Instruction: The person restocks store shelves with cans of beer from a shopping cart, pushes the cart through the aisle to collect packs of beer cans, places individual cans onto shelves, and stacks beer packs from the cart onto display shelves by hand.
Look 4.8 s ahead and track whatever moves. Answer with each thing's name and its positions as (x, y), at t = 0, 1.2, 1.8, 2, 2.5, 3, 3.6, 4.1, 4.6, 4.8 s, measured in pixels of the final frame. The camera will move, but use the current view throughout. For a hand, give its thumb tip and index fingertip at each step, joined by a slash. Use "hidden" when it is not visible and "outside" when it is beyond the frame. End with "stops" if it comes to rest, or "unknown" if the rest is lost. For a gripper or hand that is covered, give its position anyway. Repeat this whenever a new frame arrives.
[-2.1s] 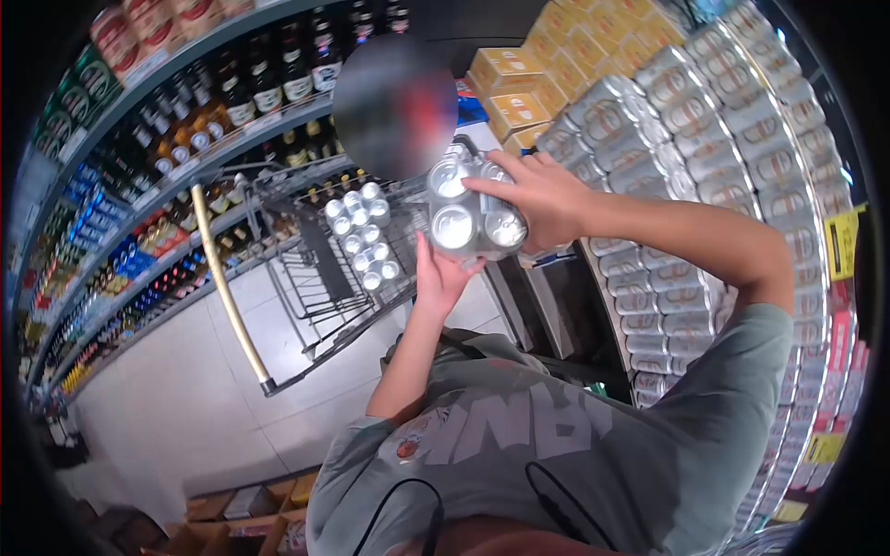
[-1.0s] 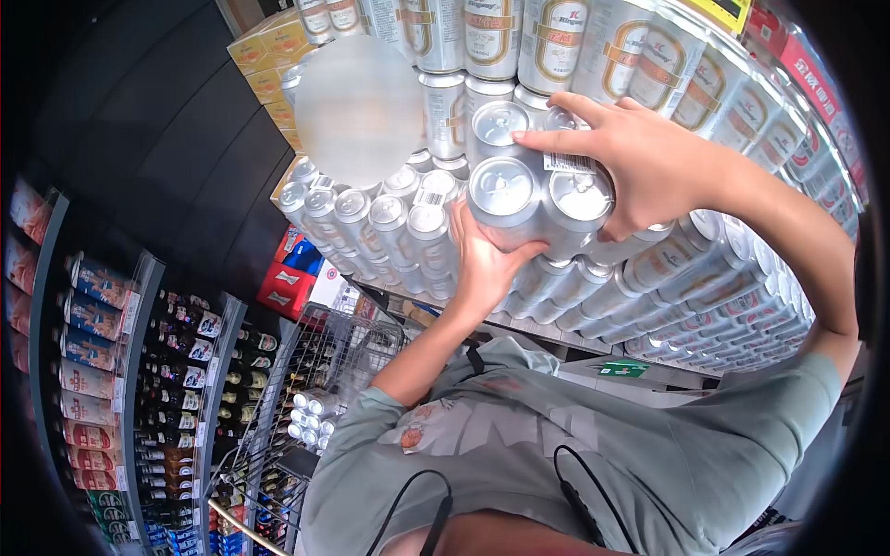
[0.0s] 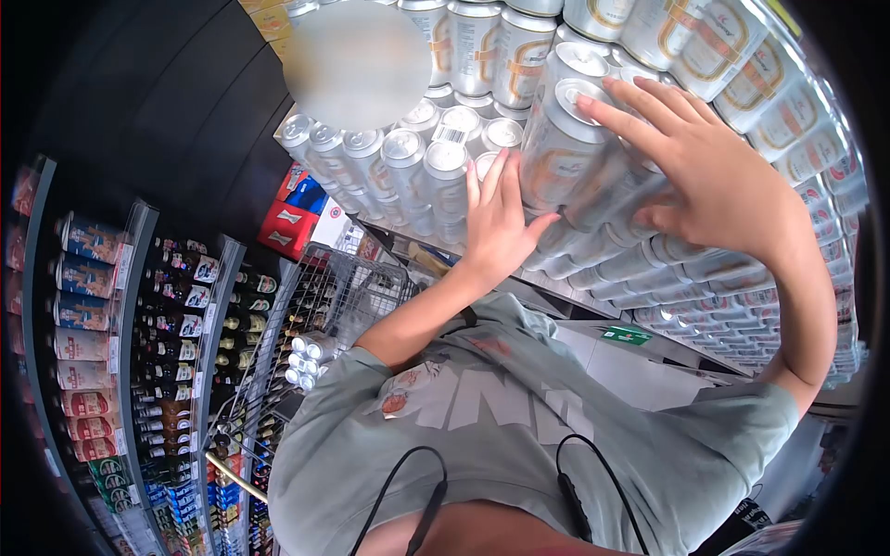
shrink-wrapped four-pack of silver beer cans: (591, 139) (510, 122) stops
shrink-wrapped four-pack of silver beer cans: (332, 389) (332, 389) (329, 383) (328, 383) (329, 382) (326, 381) (317, 392) (314, 395) (345, 136) (389, 75)
left hand: (551, 218)/(514, 154) (303, 477)/(290, 485) (306, 474)/(296, 476) (304, 475)/(295, 476) (306, 475)/(297, 477) (305, 476)/(295, 479) (330, 464)/(332, 456) (299, 417)/(323, 393) (260, 222)/(365, 189) (284, 152)/(393, 150)
right hand: (665, 204)/(594, 103) (349, 406)/(335, 377) (338, 403)/(327, 369) (337, 403)/(326, 370) (337, 403)/(329, 369) (337, 403)/(326, 368) (329, 403)/(294, 378) (346, 404)/(274, 429) (443, 176)/(261, 118) (471, 126)/(357, 20)

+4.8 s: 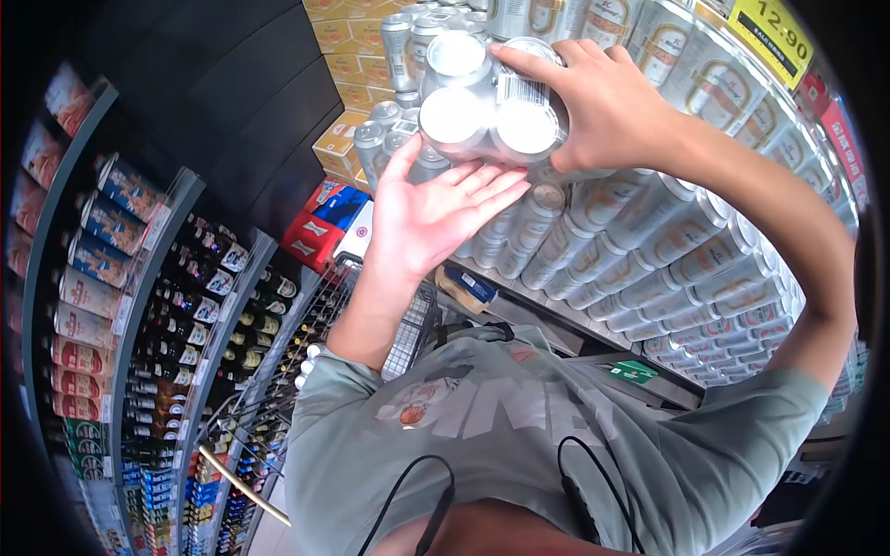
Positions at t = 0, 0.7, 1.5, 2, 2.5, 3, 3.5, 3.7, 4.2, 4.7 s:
shrink-wrapped four-pack of silver beer cans: (492, 100) (507, 103) (503, 117) (485, 118) stops
left hand: (413, 135)/(488, 160) (466, 164)/(446, 122) (482, 176)/(451, 130) (472, 378)/(462, 359) (394, 433)/(378, 424) (299, 481)/(279, 488) (305, 481)/(305, 479) (307, 483)/(304, 479) (311, 487)/(307, 482) (310, 488)/(301, 486)
right hand: (562, 148)/(501, 52) (560, 124)/(524, 56) (554, 124)/(530, 56) (545, 132)/(523, 57) (540, 130)/(523, 61) (554, 112)/(525, 46) (295, 330)/(265, 317) (318, 363)/(288, 354) (326, 367)/(295, 365) (339, 373)/(305, 364)

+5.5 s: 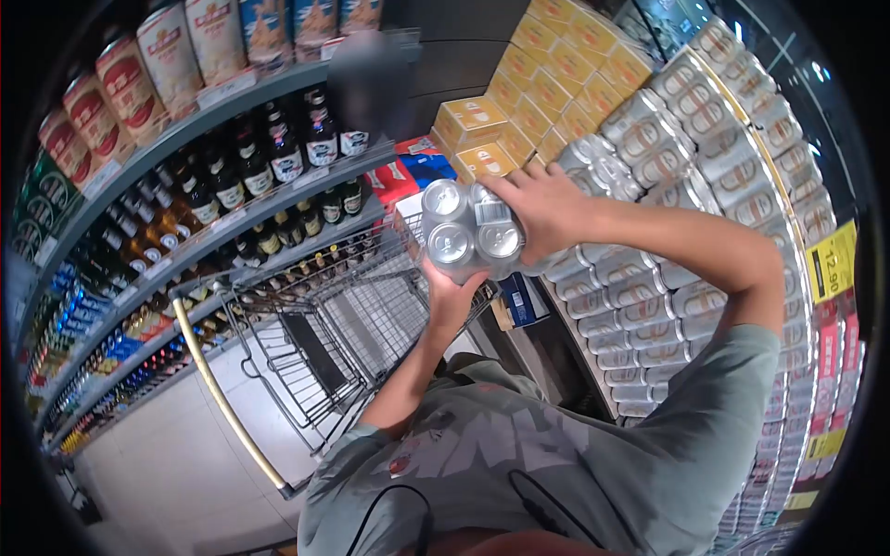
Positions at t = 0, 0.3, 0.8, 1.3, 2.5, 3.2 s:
shrink-wrapped six-pack of silver beer cans: (473, 225) (639, 127) (655, 124) (643, 122) hidden hidden
wire shopping cart with a cream handle: (334, 341) (334, 341) (334, 341) (334, 341) (326, 351) (272, 421)
left hand: (487, 273)/(438, 241) (602, 164)/(577, 101) (621, 143)/(612, 105) (520, 173)/(512, 144) (261, 447)/(258, 449) (230, 518)/(233, 517)
right hand: (534, 250)/(489, 177) (661, 173)/(659, 98) (664, 152)/(669, 119) (650, 149)/(635, 115) (444, 307)/(443, 283) (384, 344)/(379, 331)

